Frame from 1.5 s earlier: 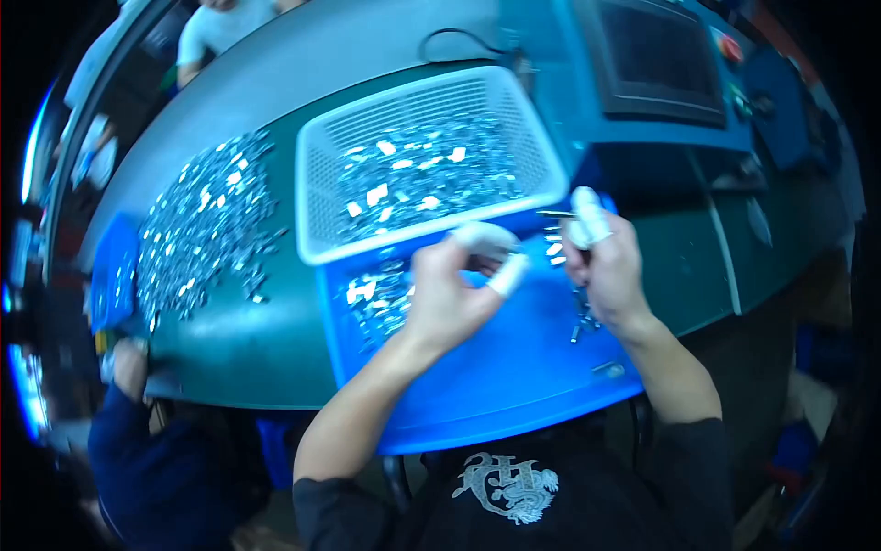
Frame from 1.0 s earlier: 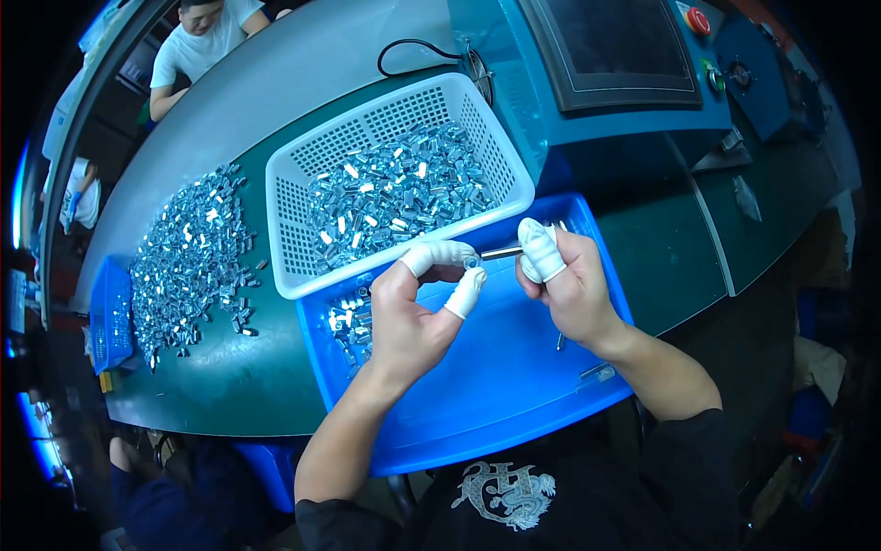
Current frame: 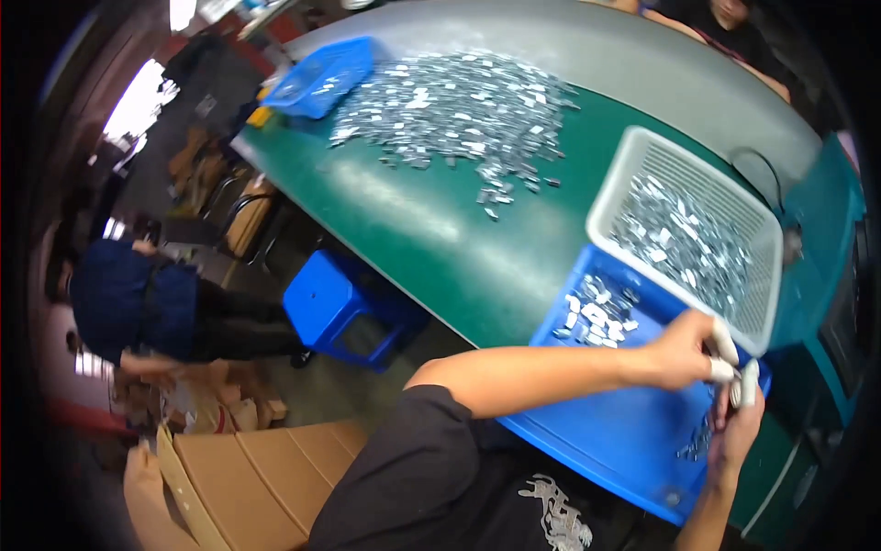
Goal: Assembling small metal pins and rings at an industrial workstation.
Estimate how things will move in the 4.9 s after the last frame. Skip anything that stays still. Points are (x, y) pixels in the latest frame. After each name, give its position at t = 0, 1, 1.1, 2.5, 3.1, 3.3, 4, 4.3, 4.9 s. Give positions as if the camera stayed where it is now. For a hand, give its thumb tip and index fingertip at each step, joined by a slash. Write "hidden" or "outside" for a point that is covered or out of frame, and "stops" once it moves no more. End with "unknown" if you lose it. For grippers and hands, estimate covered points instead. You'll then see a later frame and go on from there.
steel gauge pin: (736, 375) (760, 351) (763, 358) (718, 376) (717, 368) (716, 372) (721, 368) (731, 370) (766, 364)
small silver hex sleeve: hidden hidden hidden (708, 366) (709, 364) (709, 367) (716, 362) (730, 367) hidden
left hand: (730, 374)/(730, 365) (706, 286)/(711, 264) (709, 333)/(721, 308) (709, 367)/(715, 355) (704, 368)/(710, 363) (704, 370)/(710, 365) (718, 377)/(736, 339) (726, 379)/(741, 358) (721, 296)/(733, 268)
right hand: (759, 365)/(732, 398) (770, 359)/(745, 387) (776, 364)/(751, 385) (737, 368)/(713, 407) (735, 355)/(711, 387) (735, 357)/(711, 389) (738, 353)/(716, 386) (742, 356)/(726, 391) (776, 361)/(754, 395)

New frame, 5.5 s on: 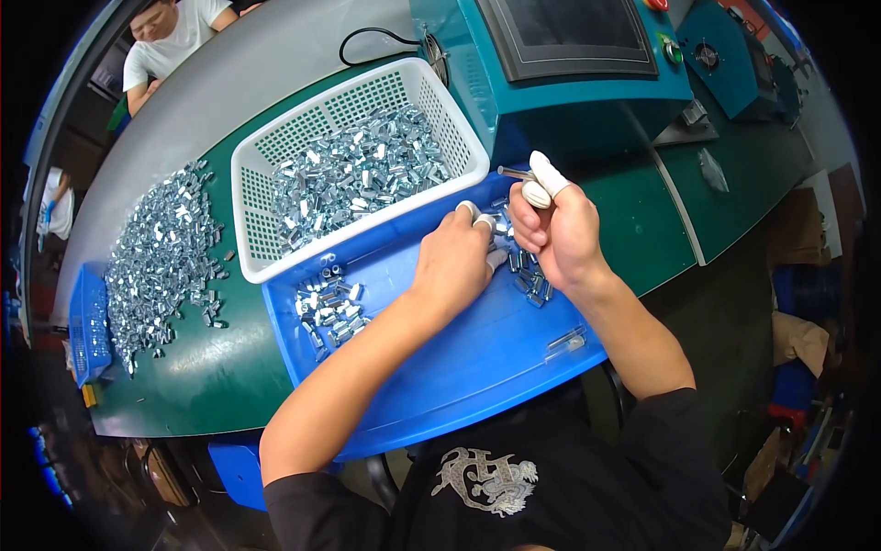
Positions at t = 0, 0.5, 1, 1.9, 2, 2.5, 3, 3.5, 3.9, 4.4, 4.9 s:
steel gauge pin: (520, 174) (507, 187) (476, 219) (458, 250) (460, 247) (480, 203) (487, 208) (466, 233) (454, 244) (469, 234) (454, 247)
small silver hex sleeve: hidden (458, 248) (445, 259) (443, 258) (445, 256) (363, 191) hidden hidden hidden hidden hidden
small silver hex sleeve: hidden hidden (460, 281) (460, 281) (460, 281) (460, 281) (456, 281) (451, 244) (436, 247) (445, 239) (423, 241)
left hand: (488, 254)/(481, 238) (462, 284)/(457, 262) (456, 274)/(438, 261) (453, 269)/(445, 244) (455, 269)/(446, 243) (389, 205)/(367, 178) (460, 293)/(453, 270) (436, 249)/(441, 237) (447, 258)/(443, 245) (456, 262)/(438, 224) (420, 241)/(413, 220)
right hand: (542, 156)/(541, 213) (527, 163)/(513, 211) (493, 191)/(497, 241) (457, 224)/(477, 269) (458, 223)/(474, 269) (494, 183)/(488, 227) (503, 180)/(501, 227) (478, 209)/(495, 257) (457, 217)/(469, 264) (475, 207)/(491, 260) (467, 214)/(483, 268)

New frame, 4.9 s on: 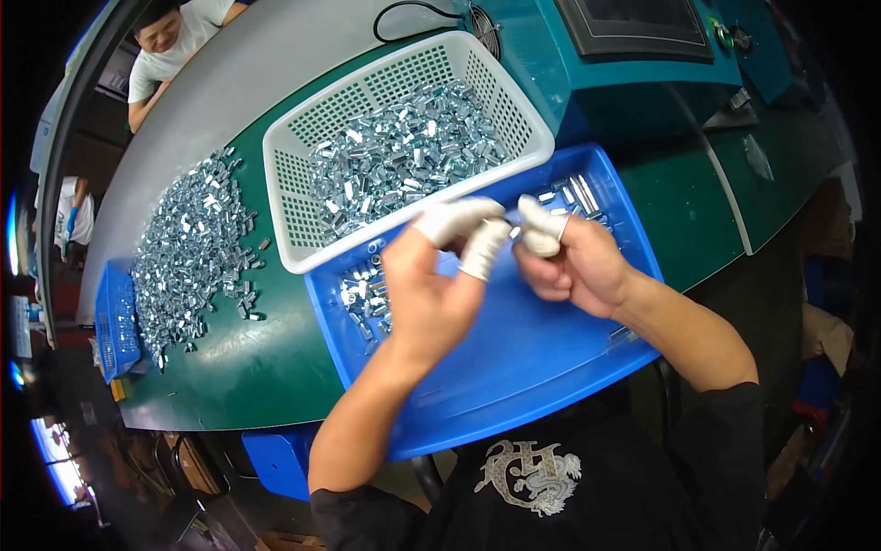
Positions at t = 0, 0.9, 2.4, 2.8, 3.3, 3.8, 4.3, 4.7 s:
steel gauge pin: (520, 231) (568, 192) (546, 231) (554, 206) (562, 177) (579, 190) (564, 204) (552, 227)
small silver hex sleeve: hidden hidden (529, 238) (533, 256) (418, 157) hidden hidden hidden
small silver hex sleeve: (542, 272) (542, 272) (542, 272) (542, 272) (542, 272) (536, 246) (529, 212) (536, 235)
left hand: (488, 226)/(480, 202) (517, 252)/(522, 227) (532, 269)/(506, 210) (539, 262)/(530, 239) (441, 181)/(418, 150) (556, 292)/(539, 279) (532, 228)/(532, 204) (541, 249)/(536, 234)
right hand: (533, 196)/(552, 255) (589, 165)/(577, 215) (546, 200)/(566, 261) (534, 213)/(520, 271) (576, 157)/(600, 219) (599, 160)/(602, 220) (585, 175)/(590, 230) (563, 201)/(566, 245)

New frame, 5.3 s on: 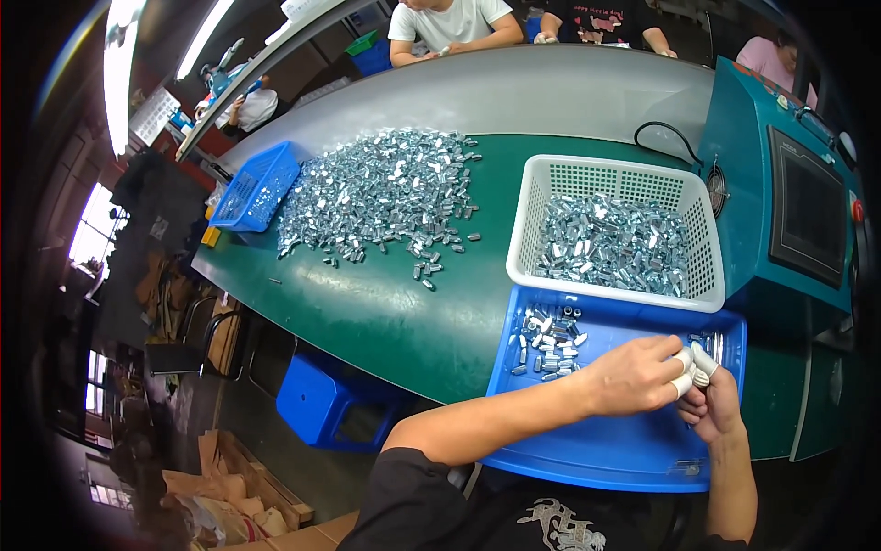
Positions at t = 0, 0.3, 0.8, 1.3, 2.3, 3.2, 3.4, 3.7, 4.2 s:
steel gauge pin: (707, 332) (713, 321) (736, 324) (711, 334) (676, 322) (715, 293) (731, 291) (722, 297) (705, 312)
small silver hex sleeve: hidden hidden hidden (669, 347) (671, 321) (641, 257) hidden hidden hidden
small silver hex sleeve: hidden hidden hidden (687, 366) (687, 366) (687, 366) (687, 366) (679, 345) (662, 302)
left hand: (667, 384)/(681, 370) (622, 264)/(637, 240) (673, 349)/(675, 343) (667, 355)/(672, 341) (666, 328)/(671, 316) (649, 276)/(646, 246) (665, 315)/(672, 272) (660, 390)/(669, 378) (673, 314)/(668, 306)
right hand: (702, 341)/(699, 383) (737, 316)/(724, 362) (754, 323)/(734, 358) (731, 330)/(711, 370) (686, 305)/(677, 341) (730, 283)/(720, 330) (749, 280)/(733, 327) (741, 285)/(716, 314) (727, 298)/(707, 333)

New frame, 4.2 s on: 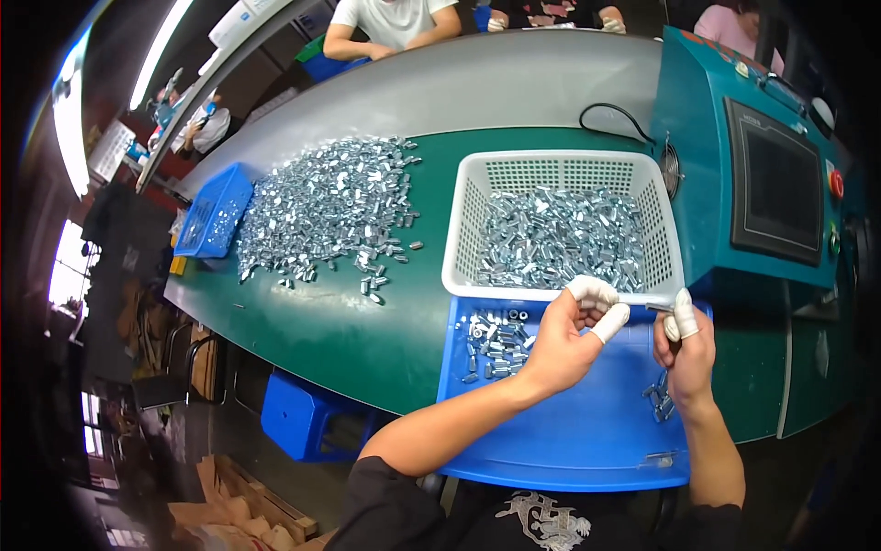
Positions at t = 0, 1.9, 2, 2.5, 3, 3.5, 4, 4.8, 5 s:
steel gauge pin: (663, 309) (650, 302) (665, 295) (756, 285) (776, 310) (735, 346) (755, 313) (645, 308) (648, 314)
small silver hex sleeve: (610, 304) (600, 282) (590, 265) hidden hidden hidden hidden hidden hidden
bunch of silver hex sleeves: (659, 398) (659, 398) (659, 398) (676, 391) (668, 367) (617, 373) (560, 326) (537, 345) (537, 345)
left hand: (625, 315)/(619, 307) (611, 293)/(608, 275) (599, 272)/(594, 254) (646, 414)/(663, 386) (646, 398)/(662, 376) (659, 396)/(662, 382) (603, 358)/(618, 331) (612, 350)/(613, 341) (575, 357)/(574, 348)
right hand: (688, 292)/(666, 331) (670, 291)/(646, 326) (684, 282)/(665, 319) (778, 292)/(743, 326) (800, 314)/(765, 353) (762, 346)/(727, 362) (778, 312)/(752, 349) (678, 292)/(644, 323) (677, 294)/(646, 319)

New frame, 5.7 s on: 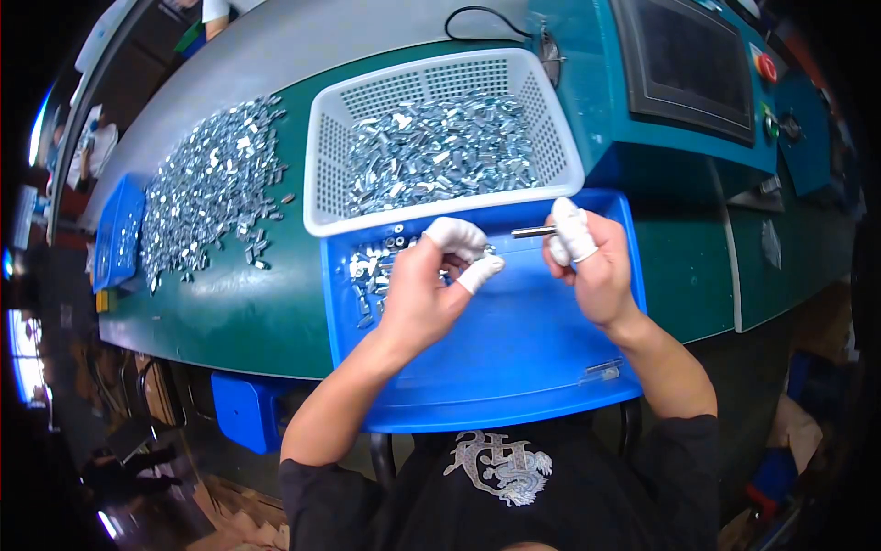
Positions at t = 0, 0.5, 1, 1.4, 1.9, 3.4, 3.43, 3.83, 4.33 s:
steel gauge pin: (537, 231) (530, 240) (511, 261) (526, 240) (544, 215) (553, 241) (550, 240) (538, 239) (524, 238)
small silver hex sleeve: (487, 251) (491, 245) (493, 266) (512, 277) hidden hidden hidden hidden hidden
small silver hex sleeve: hidden hidden hidden hidden hidden hidden hidden (522, 261) (503, 241)
left hand: (498, 267)/(481, 249) (489, 262)/(486, 243) (494, 280)/(491, 260) (513, 288)/(508, 265) (408, 191)/(387, 165) (526, 263)/(526, 246) (522, 263)/(522, 246) (513, 274)/(521, 255) (493, 248)/(491, 225)
right hand: (565, 210)/(548, 243) (554, 217)/(553, 268) (525, 235)/(525, 284) (511, 248)/(476, 287) (564, 196)/(557, 246) (578, 219)/(575, 267) (569, 220)/(570, 270) (540, 227)/(521, 274) (542, 215)/(539, 268)

